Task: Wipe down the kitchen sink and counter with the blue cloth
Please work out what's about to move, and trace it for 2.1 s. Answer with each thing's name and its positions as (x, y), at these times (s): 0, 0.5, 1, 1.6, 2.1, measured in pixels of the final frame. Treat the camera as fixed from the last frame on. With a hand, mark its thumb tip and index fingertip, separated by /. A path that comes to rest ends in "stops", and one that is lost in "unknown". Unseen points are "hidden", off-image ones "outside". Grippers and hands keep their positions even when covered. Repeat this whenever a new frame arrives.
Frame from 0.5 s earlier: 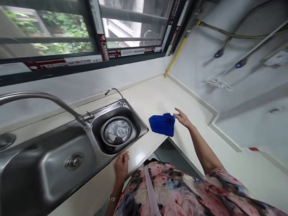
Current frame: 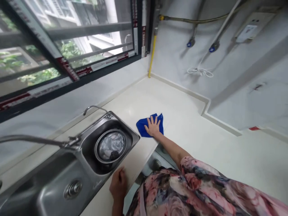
blue cloth: (150, 126) (186, 131) (204, 135) (180, 99) (172, 97)
left hand: (122, 171)/(123, 168) (139, 146)/(139, 145) (148, 115)/(141, 112) (145, 120)/(140, 116) (145, 122)/(140, 117)
right hand: (144, 126)/(148, 118) (180, 132)/(182, 125) (198, 133)/(203, 128) (175, 98)/(177, 96) (168, 97)/(170, 95)

